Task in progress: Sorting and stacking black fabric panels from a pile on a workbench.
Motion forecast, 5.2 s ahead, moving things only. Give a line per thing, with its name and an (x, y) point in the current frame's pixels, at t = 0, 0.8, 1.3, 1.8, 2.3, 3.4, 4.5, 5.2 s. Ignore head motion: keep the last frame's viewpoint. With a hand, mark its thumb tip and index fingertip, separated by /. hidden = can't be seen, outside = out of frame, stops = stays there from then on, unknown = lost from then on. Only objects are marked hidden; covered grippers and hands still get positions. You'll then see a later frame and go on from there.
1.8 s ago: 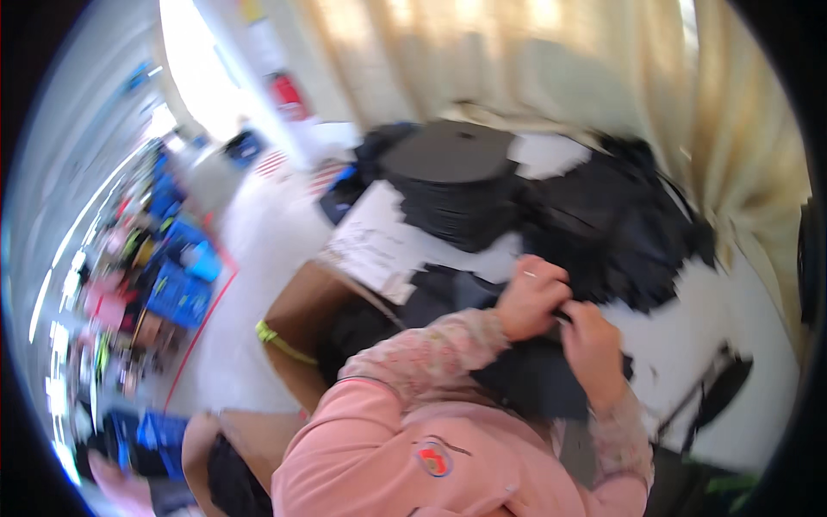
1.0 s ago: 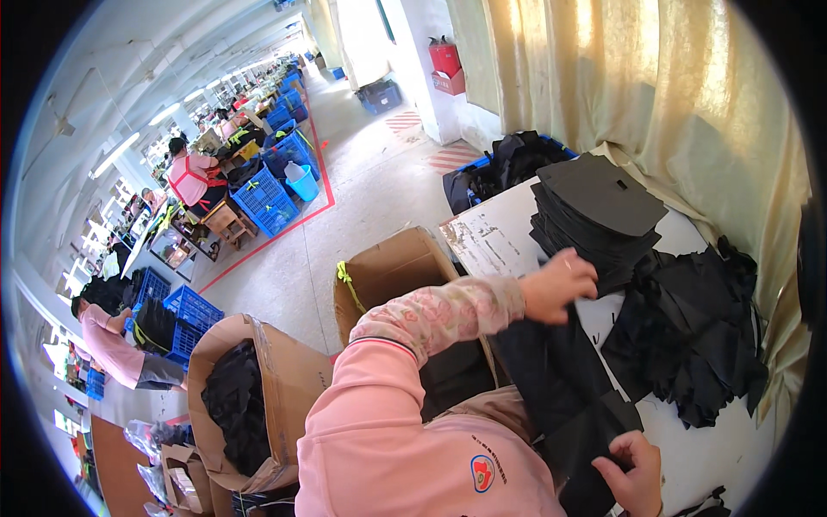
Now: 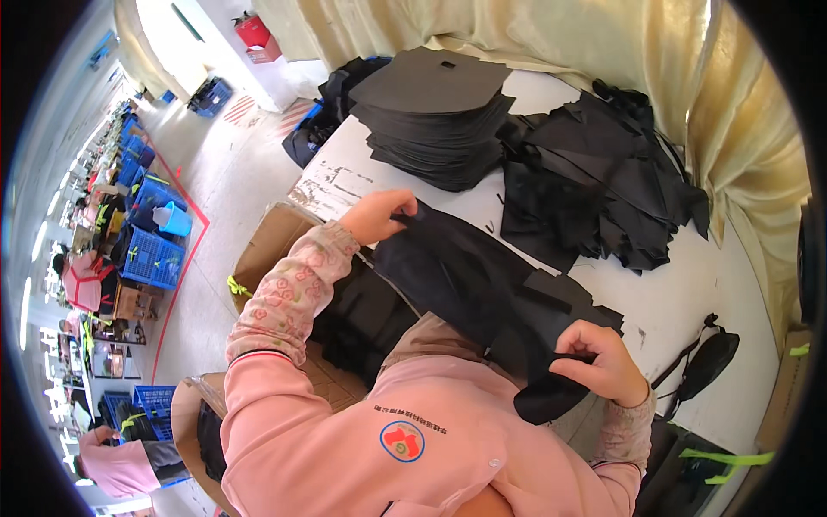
black fabric panel with strap: (465, 291) (488, 305) (496, 305) (487, 295) (476, 291) (472, 294) (457, 293) (475, 290)
dark grey slotted stiff panel: (430, 81) (430, 81) (430, 81) (430, 81) (430, 81) (438, 78) (522, 284) (555, 336)
left hand: (397, 230)/(413, 213) (416, 233)/(414, 220) (416, 238)/(414, 225) (419, 233)/(425, 218) (397, 196)/(408, 191) (442, 112)/(441, 94) (503, 275)/(517, 237) (364, 172)/(365, 165)
right hand: (555, 369)/(564, 356) (586, 393)/(593, 376) (593, 334)/(599, 324) (536, 354)/(552, 313) (543, 354)/(558, 312) (533, 256)/(527, 258) (531, 255)/(526, 241) (582, 310)/(577, 289)

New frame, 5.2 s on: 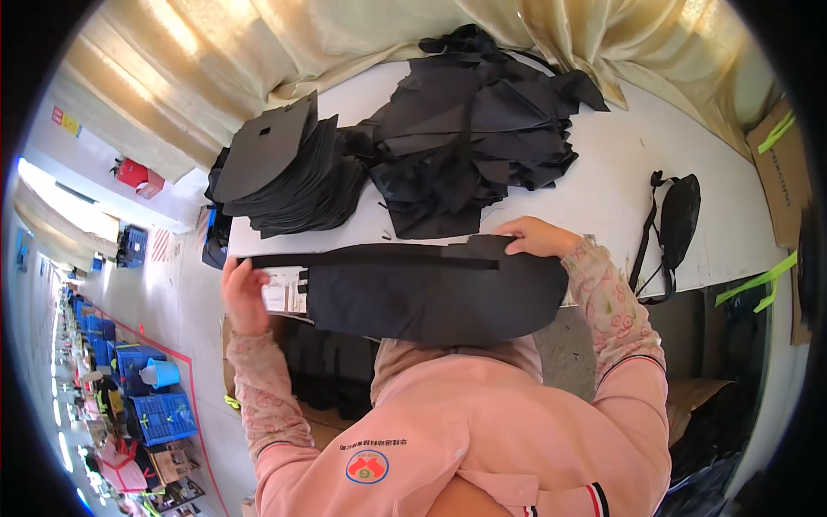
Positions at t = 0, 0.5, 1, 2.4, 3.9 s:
black fabric panel with strap: hidden hidden hidden (449, 160) (439, 194)
left hand: (245, 263)/(243, 257) (442, 259)/(445, 234) (481, 279)/(500, 259) (443, 219)/(431, 176) (436, 196)/(431, 160)
right hand: (508, 253)/(492, 238) (520, 271)/(501, 232) (517, 272)/(498, 231) (451, 180)/(449, 162) (467, 190)/(463, 160)

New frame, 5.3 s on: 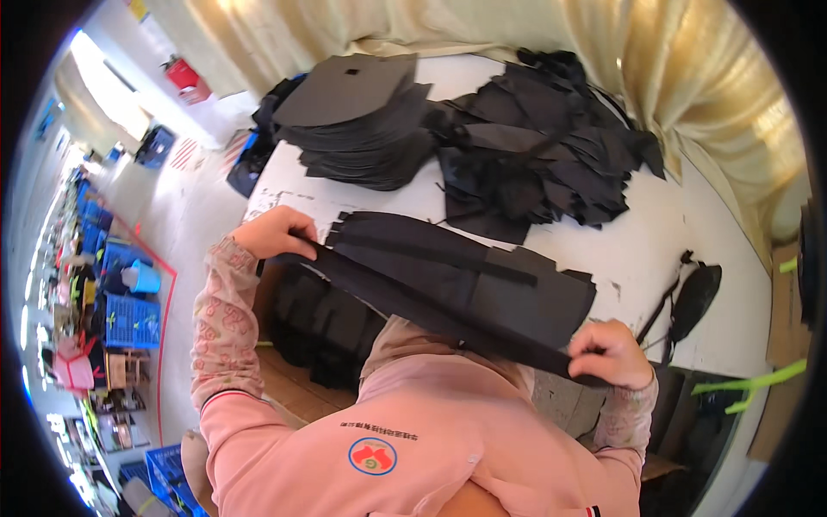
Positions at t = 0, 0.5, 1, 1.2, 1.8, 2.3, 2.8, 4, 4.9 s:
black fabric panel with strap: (433, 314) (462, 287) (438, 284) (433, 282) (414, 291) (414, 289) (433, 278) (403, 269) (439, 301)
dark grey slotted stiff panel: (345, 89) (345, 89) (345, 89) (345, 89) (345, 89) (348, 87) (426, 143) (477, 275) (512, 304)
left hand: (312, 255)/(312, 244) (385, 244)/(383, 222) (353, 229)/(350, 221) (347, 221)/(347, 217) (378, 121)/(360, 97) (362, 113)/(357, 101) (358, 191)/(367, 166) (402, 202)/(399, 202) (510, 282)/(526, 266)
right hand: (568, 375)/(577, 359) (562, 288)/(570, 280) unknown

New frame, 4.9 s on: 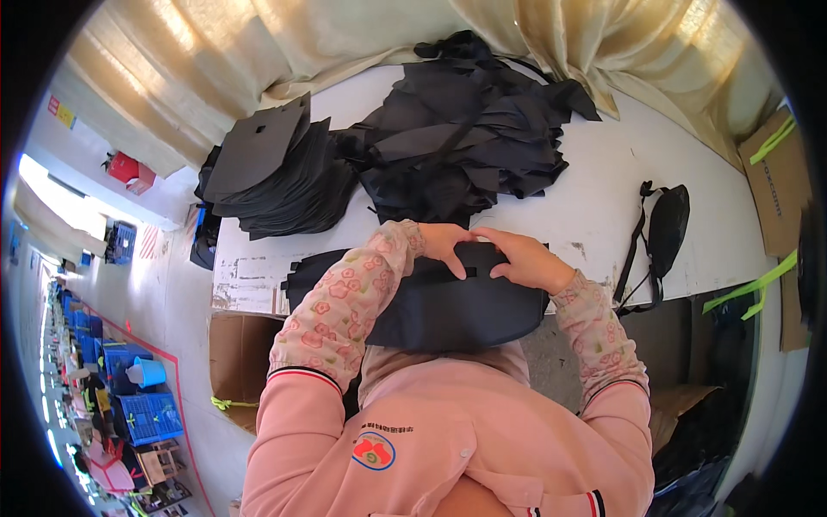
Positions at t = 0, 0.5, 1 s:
left hand: (462, 278)/(476, 256) (465, 282)/(486, 257) (470, 274)/(487, 243)

